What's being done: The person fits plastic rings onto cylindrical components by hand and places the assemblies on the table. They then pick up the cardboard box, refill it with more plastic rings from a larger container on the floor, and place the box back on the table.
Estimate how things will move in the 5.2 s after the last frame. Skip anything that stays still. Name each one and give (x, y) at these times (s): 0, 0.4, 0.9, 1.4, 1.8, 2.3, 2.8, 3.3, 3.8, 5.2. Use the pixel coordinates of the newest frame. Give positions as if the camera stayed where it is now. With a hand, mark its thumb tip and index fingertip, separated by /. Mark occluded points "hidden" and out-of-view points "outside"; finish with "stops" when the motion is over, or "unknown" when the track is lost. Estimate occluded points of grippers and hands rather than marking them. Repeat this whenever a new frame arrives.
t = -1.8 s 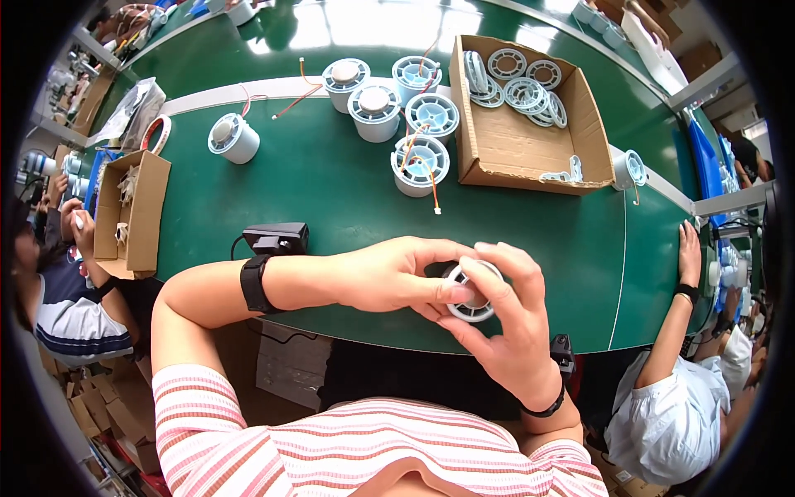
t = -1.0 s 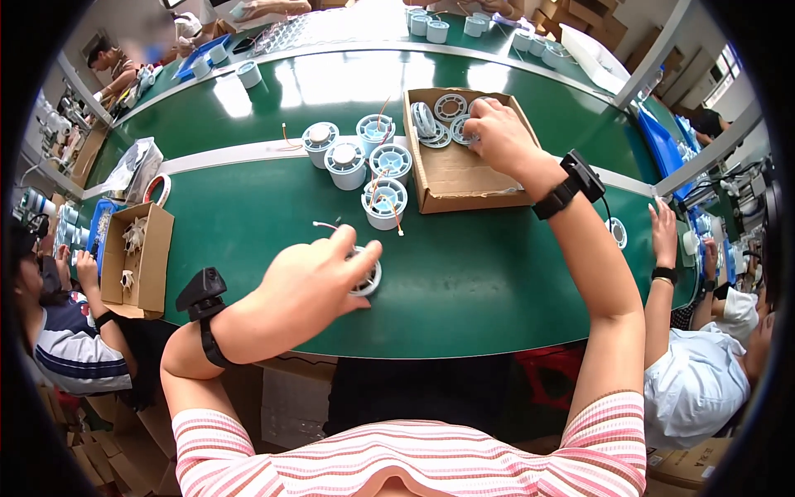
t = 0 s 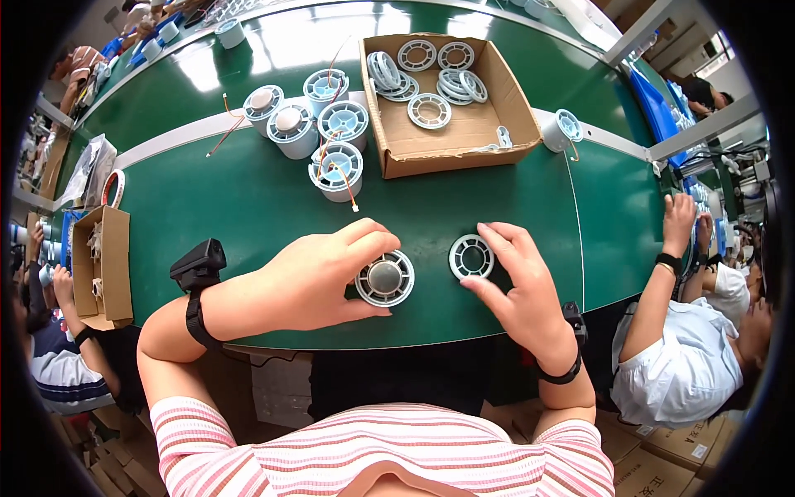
light blue cylindrical component with wires: (384, 277) (400, 291) (401, 297) (405, 298) (557, 221) (597, 206) stops
light blue cylindrical component with wires: (292, 129) (292, 129) (292, 129) (292, 129) (292, 129) (249, 206) (352, 275) (405, 267) (420, 283) (425, 295)
light blue plastic ring: (471, 257) (431, 294) (412, 300) (415, 300) (573, 218) (607, 204) stops
light blue plastic ring: (429, 111) (429, 111) (429, 111) (429, 111) (429, 111) (428, 113) (468, 265) (468, 257) (421, 284) (427, 298)
left hand: (370, 312)/(402, 243) (404, 326)/(430, 264) (399, 328)/(433, 273) (405, 303)/(427, 276) (271, 131)/(287, 108) (269, 196)/(235, 172) (347, 307)/(368, 250) (404, 299)/(419, 236) (411, 316)/(433, 260) (410, 303)/(430, 271)
right hand: (475, 270)/(480, 233) (439, 320)/(455, 242) (425, 330)/(412, 268) (426, 327)/(407, 276) (552, 223)/(557, 183) (441, 124)/(443, 122) (483, 255)/(458, 242) (465, 287)/(477, 233) (430, 317)/(424, 251) (429, 319)/(414, 275)

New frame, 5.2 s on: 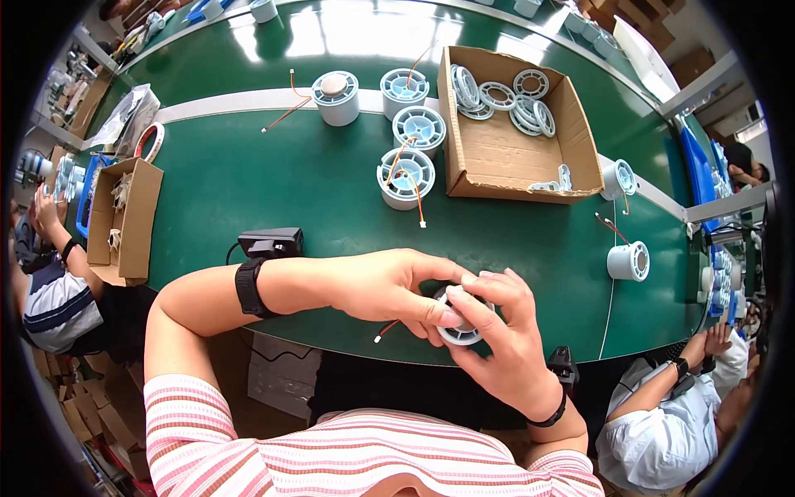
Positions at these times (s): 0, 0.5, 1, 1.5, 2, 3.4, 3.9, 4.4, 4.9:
light blue cylindrical component with wires: (461, 314) (542, 292) (619, 264) stops
light blue cylindrical component with wires: (335, 97) (330, 96) (326, 177) (422, 273) (434, 266) (451, 312) (443, 316) (579, 261) (674, 270)
light blue plastic ring: (462, 317) (525, 300) (583, 281) (630, 261) stops
light blue plastic ring: hidden hidden (550, 106) (483, 276) (488, 275) (456, 314) (442, 317) (593, 260) (631, 264)
left hand: (454, 322)/(474, 292) (336, 104)/(328, 71) (322, 204)/(334, 152) (409, 308)/(447, 257) (434, 301)/(463, 233) (437, 339)/(470, 288) (441, 316)/(460, 290) (428, 289)/(440, 265) (404, 78)/(425, 86)
right hand: (461, 338)/(463, 295) (589, 187)/(587, 157) (547, 125)/(554, 105) (480, 312)/(490, 276) (478, 300)/(517, 243) (445, 344)/(465, 274) (438, 341)/(443, 287) (563, 286)/(590, 249) (533, 202)/(537, 184)

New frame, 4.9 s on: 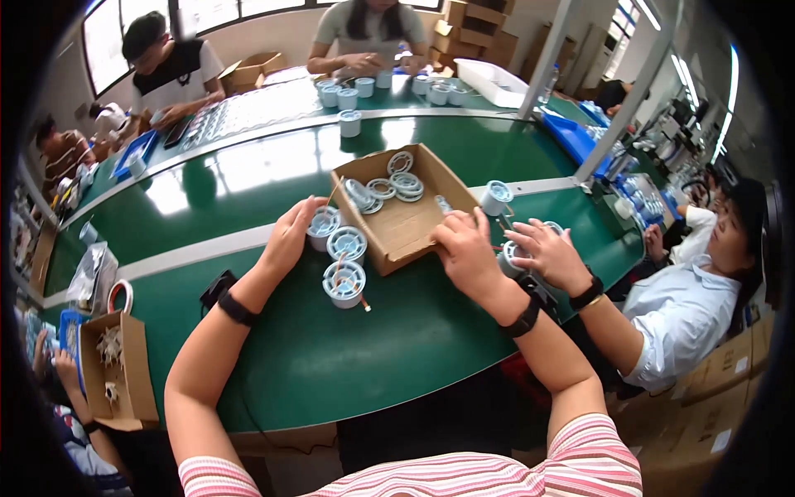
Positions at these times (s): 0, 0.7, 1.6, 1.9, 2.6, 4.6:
light blue plastic ring: (540, 244) (583, 217) stops
small open cardboard box: (404, 207) (501, 294) (503, 311) (479, 285) (461, 272) (461, 272)
left hand: (308, 201)/(324, 201) (289, 220)/(294, 215) (364, 396)/(397, 360) (370, 399)/(406, 362) unknown
right hand: (437, 249)/(432, 235) (538, 362)/(538, 360) (531, 370)/(533, 366) (512, 344)/(514, 333) (623, 316)/(637, 303) (626, 264)/(670, 245)

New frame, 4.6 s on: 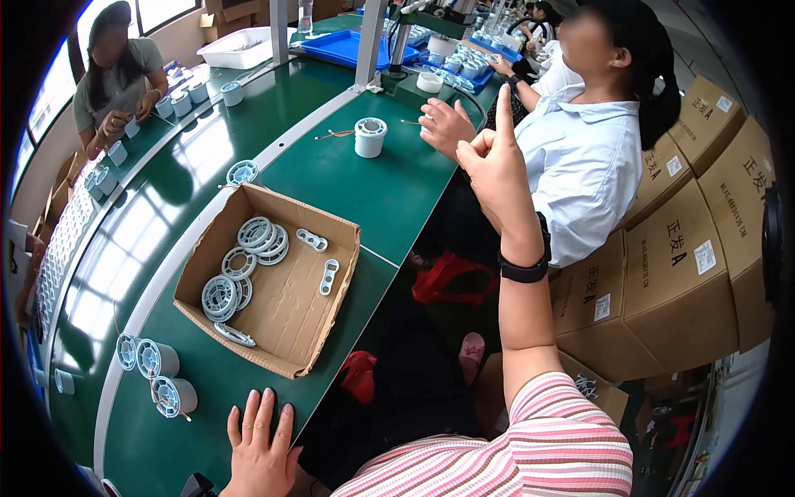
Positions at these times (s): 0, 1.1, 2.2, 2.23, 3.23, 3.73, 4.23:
small open cardboard box: (271, 281) (273, 278) (406, 345) (421, 347) (541, 367) (544, 383) (545, 377)
right hand: (458, 146)/(509, 93) (330, 290)/(372, 239) (475, 364)/(462, 330) (489, 368)/(475, 335) (566, 416)/(565, 422) (517, 430)/(516, 446) (533, 414)/(538, 421)

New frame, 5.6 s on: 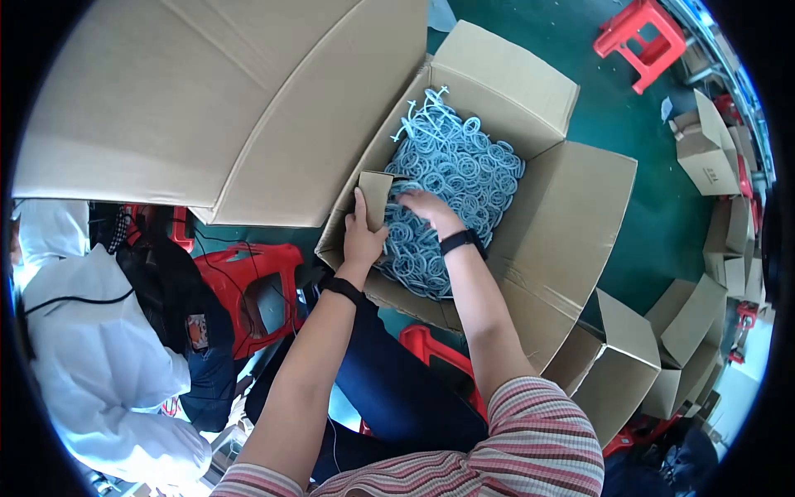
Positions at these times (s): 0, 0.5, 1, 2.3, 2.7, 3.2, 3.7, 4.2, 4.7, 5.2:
small open cardboard box: (383, 217) (386, 216) (411, 198) (398, 209) (389, 221) (382, 225) (401, 215) (399, 217) stops
bunch of light blue plastic rings: hidden hidden hidden hidden (430, 247) (384, 214) (401, 215) (417, 235) (428, 250) (414, 247)
left hand: (386, 229)/(355, 186) (388, 228)/(358, 186) (417, 215)/(386, 169) (387, 225)/(374, 175) (371, 244)/(369, 194) (366, 235)/(357, 200) (363, 226)/(369, 210) (374, 223)/(385, 186) (373, 234)/(388, 192) (371, 234)/(386, 192)
right hand: (396, 198)/(398, 198) (482, 153)/(498, 150) (492, 157)/(502, 162) (462, 206)/(476, 215) (441, 221)/(433, 243) (392, 186)/(410, 201) (430, 202)/(432, 198) (457, 231)/(466, 237) (446, 239)/(452, 257) (433, 228)/(412, 241)

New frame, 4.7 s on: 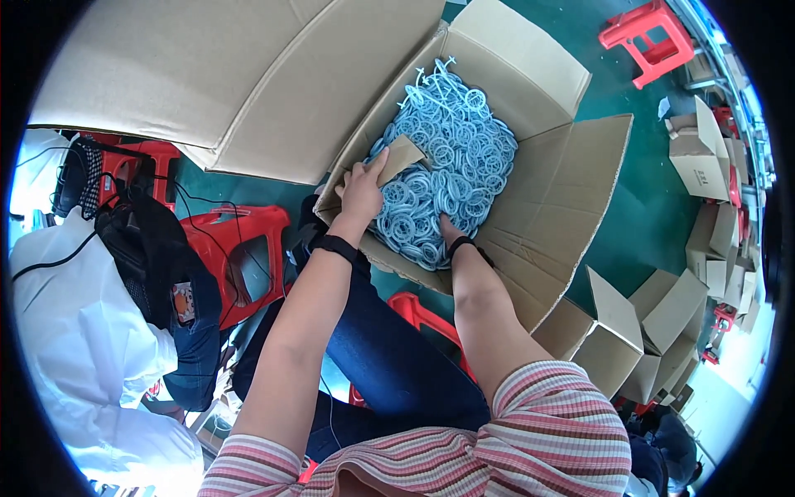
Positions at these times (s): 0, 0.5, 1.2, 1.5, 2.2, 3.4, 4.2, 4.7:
small open cardboard box: (397, 176) (396, 183) (411, 162) (423, 146) (439, 128) outside outside outside
bunch of light blue plastic rings: (417, 214) (406, 209) (414, 164) (428, 142) (440, 124) outside outside outside
left hand: (368, 193)/(387, 151) (366, 194)/(384, 151) (369, 183)/(360, 141) (377, 181)/(371, 139) (377, 194)/(391, 157) outside outside outside
right hand: (437, 204)/(442, 222) (427, 190)/(404, 203) (444, 143)/(430, 142) (497, 115)/(484, 110) (552, 76)/(486, 73) (229, 492)/(253, 489) outside outside

